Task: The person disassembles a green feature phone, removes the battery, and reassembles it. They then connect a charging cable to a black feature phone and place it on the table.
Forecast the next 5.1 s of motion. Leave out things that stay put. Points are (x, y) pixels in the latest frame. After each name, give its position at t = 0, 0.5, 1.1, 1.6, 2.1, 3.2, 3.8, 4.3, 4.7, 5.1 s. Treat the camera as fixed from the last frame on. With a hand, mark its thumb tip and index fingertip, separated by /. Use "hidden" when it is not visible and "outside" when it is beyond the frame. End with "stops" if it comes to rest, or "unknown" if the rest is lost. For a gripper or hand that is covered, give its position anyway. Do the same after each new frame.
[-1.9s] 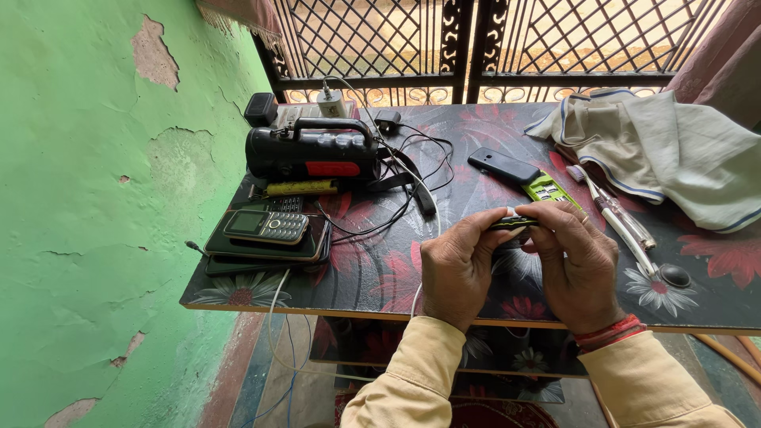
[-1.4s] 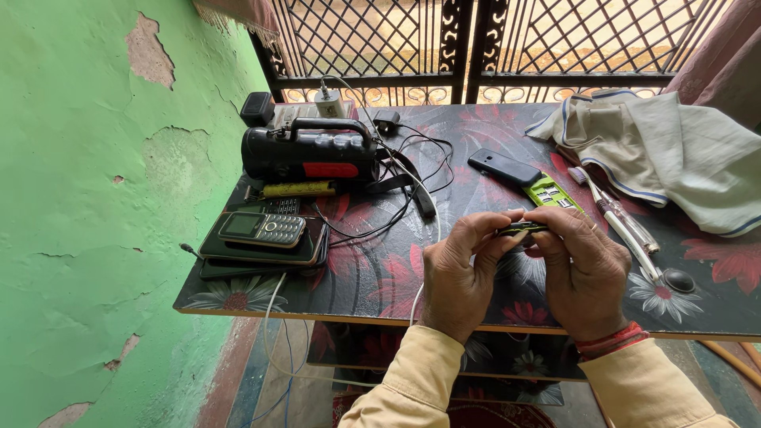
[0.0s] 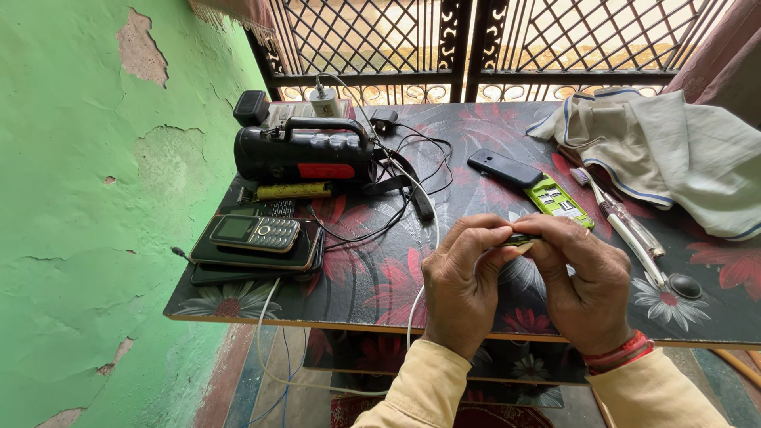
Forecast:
black feature phone with orange keys: (518, 240) (524, 238) (521, 241) (520, 245) (519, 245) (519, 254) (515, 253) (519, 251) (519, 253) (523, 259)
left hand: (516, 240)/(509, 230) (515, 237)/(511, 226) (522, 244)/(512, 224) (524, 244)/(515, 233) (524, 245)/(515, 233) (520, 254)/(517, 236) (503, 249)/(502, 240) (511, 255)/(506, 244) (505, 254)/(504, 246) (504, 253)/(508, 249)
right hand: (527, 240)/(525, 220) (541, 240)/(530, 223) (540, 241)/(529, 222) (538, 243)/(529, 224) (535, 245)/(527, 227) (532, 254)/(528, 237) (528, 257)/(531, 234) (535, 250)/(539, 233) (516, 277)/(533, 234) (504, 271)/(525, 245)

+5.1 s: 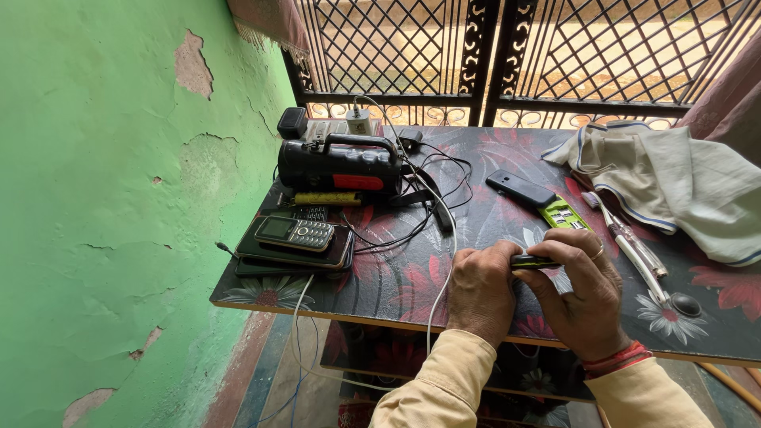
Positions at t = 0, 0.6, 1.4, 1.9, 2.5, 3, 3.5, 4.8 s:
black feature phone with orange keys: (533, 262) (530, 263) (532, 265) (529, 254) (525, 255) (529, 256) (528, 262) (546, 248)
left hand: (515, 257)/(519, 254) (515, 260)/(521, 257) (515, 260)/(519, 259) (514, 256)/(516, 248) (522, 261)/(515, 254) (521, 264)/(514, 256) (513, 263)/(518, 254) (528, 251)/(520, 233)
right hand: (516, 270)/(535, 247) (514, 268)/(527, 250) (514, 269)/(533, 253) (539, 261)/(541, 234) (539, 255)/(541, 240) (541, 252)/(542, 240) (512, 272)/(531, 246) (575, 232)/(570, 222)

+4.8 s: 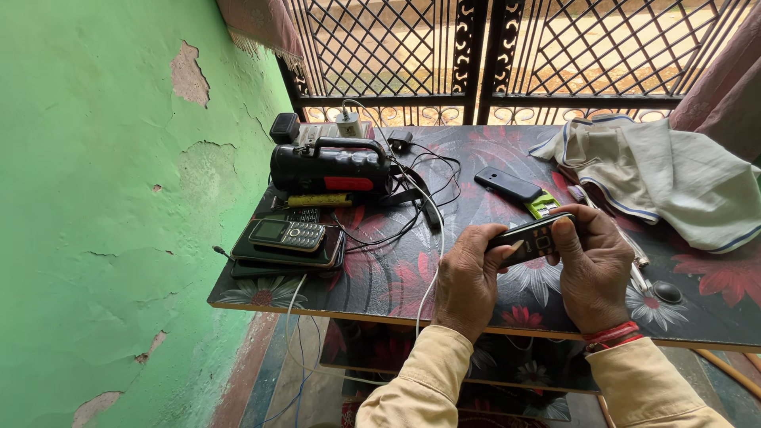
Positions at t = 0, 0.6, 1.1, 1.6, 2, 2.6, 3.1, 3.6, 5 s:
black feature phone with orange keys: (531, 239) (514, 249) (517, 236) (515, 236) (510, 237) (499, 243) (502, 240) (504, 243) (441, 245)
left hand: (512, 243)/(505, 226) (477, 225)/(479, 238) (481, 228)/(482, 215) (480, 234)/(490, 239) (477, 233)/(479, 231) (455, 228)/(458, 223) (464, 230)/(468, 221) (464, 229)/(468, 226) (425, 219)/(444, 220)
right hand: (559, 223)/(555, 213) (539, 227)/(524, 224) (556, 214)/(541, 216) (557, 217)/(541, 217) (552, 218)/(528, 225) (532, 230)/(520, 237) (537, 230)/(520, 230) (537, 233)/(524, 234) (476, 237)/(461, 240)

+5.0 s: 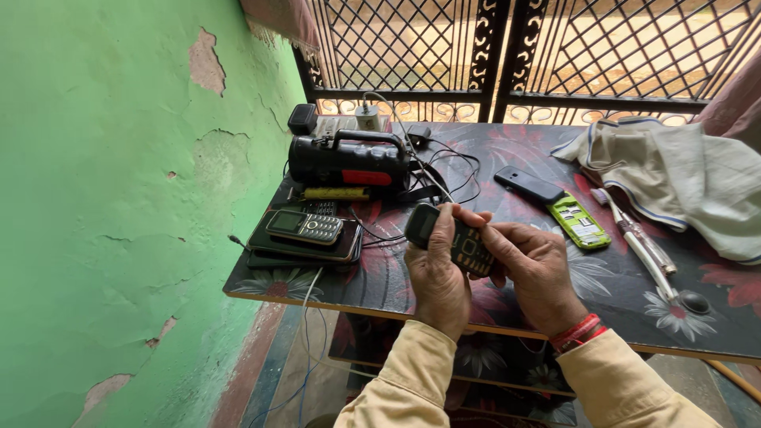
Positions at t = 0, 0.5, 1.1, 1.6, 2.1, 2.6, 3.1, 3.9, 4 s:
black feature phone with orange keys: (455, 240) (330, 261) (321, 242) (371, 218) (411, 222) stops
black charging cable: (386, 238) (386, 238) (375, 195) (422, 221) (445, 229) (446, 243) (453, 233) stops
left hand: (441, 213)/(460, 214) (291, 242)/(310, 231) (290, 216)/(305, 211) (357, 198)/(349, 200) (394, 199)/(385, 201) (398, 195)/(383, 193) (395, 195)/(381, 193) stops
right hand: (491, 233)/(474, 236) (404, 223)/(401, 209) (393, 211)/(384, 191) (432, 229)/(431, 216) (450, 242)/(447, 219) (453, 249)/(450, 235) (458, 239)/(456, 227) stops

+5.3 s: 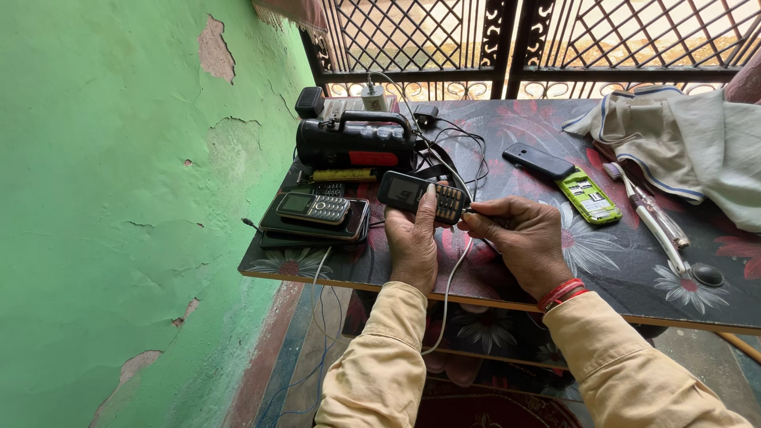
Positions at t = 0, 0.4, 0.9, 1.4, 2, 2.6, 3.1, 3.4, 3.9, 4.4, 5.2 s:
black feature phone with orange keys: (423, 197) (424, 197) (420, 202) (415, 209) (417, 213) (415, 215) (416, 219) (417, 221) (421, 225) (427, 237) (415, 226)
black charging cable: (468, 210) (472, 209) (469, 212) (463, 218) (465, 219) (463, 218) (464, 221) (467, 226) (467, 235) (469, 238) (465, 221)
left hand: (429, 192)/(430, 186) (432, 194)/(432, 193) (430, 197)/(424, 196) (430, 206)/(423, 205) (432, 206)/(372, 191) (428, 208)/(376, 202) (420, 218)/(380, 208) (421, 221)/(381, 209) (423, 232)/(375, 216) (437, 260)/(405, 228) (441, 260)/(432, 230)
right hand: (469, 220)/(469, 207) (475, 214)/(477, 203) (469, 220)/(473, 211) (463, 229)/(466, 217) (464, 226)/(469, 217) (462, 226)/(463, 214) (463, 228)/(463, 215) (457, 234)/(460, 222) (449, 248)/(458, 230) (457, 251)/(466, 231) (467, 231)/(464, 217)

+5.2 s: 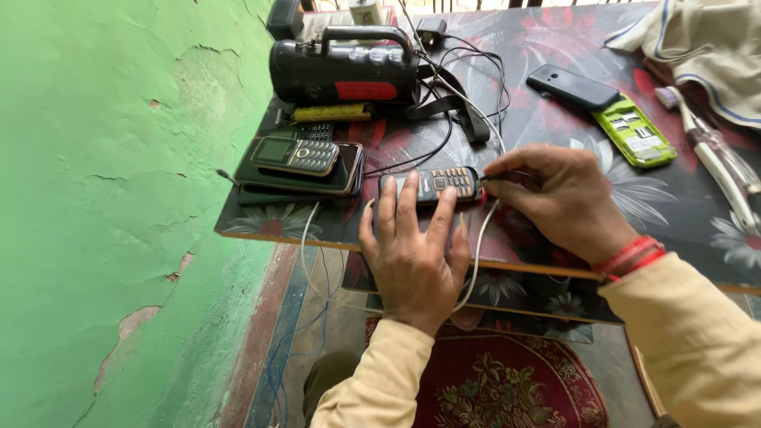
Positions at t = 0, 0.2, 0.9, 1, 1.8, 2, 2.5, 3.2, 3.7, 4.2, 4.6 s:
black feature phone with orange keys: (429, 187) (425, 183) (437, 155) (441, 156) (454, 147) (454, 149) (449, 137) (445, 147) (446, 149) (445, 151) (441, 156)
black charging cable: (490, 180) (483, 175) (487, 146) (493, 147) (504, 144) (504, 148) (502, 127) (504, 149) (507, 158) (501, 159) (499, 161)
left hand: (459, 228)/(450, 191) (460, 226)/(449, 186) (460, 202)/(405, 154) (461, 197)/(409, 154) (479, 191)/(417, 134) (483, 193)/(419, 139) (490, 175)/(414, 131) (493, 170)/(460, 133) (491, 166)/(463, 137) (488, 170)/(459, 140) (490, 173)/(455, 144)
right hand: (491, 192)/(488, 175) (484, 184)/(483, 167) (490, 154)/(497, 138) (494, 154)/(500, 138) (502, 153)/(512, 142) (506, 159)/(514, 146) (504, 138)/(508, 124) (510, 156)/(507, 146) (509, 166)/(507, 161) (512, 166)/(503, 157) (509, 162)/(500, 155)

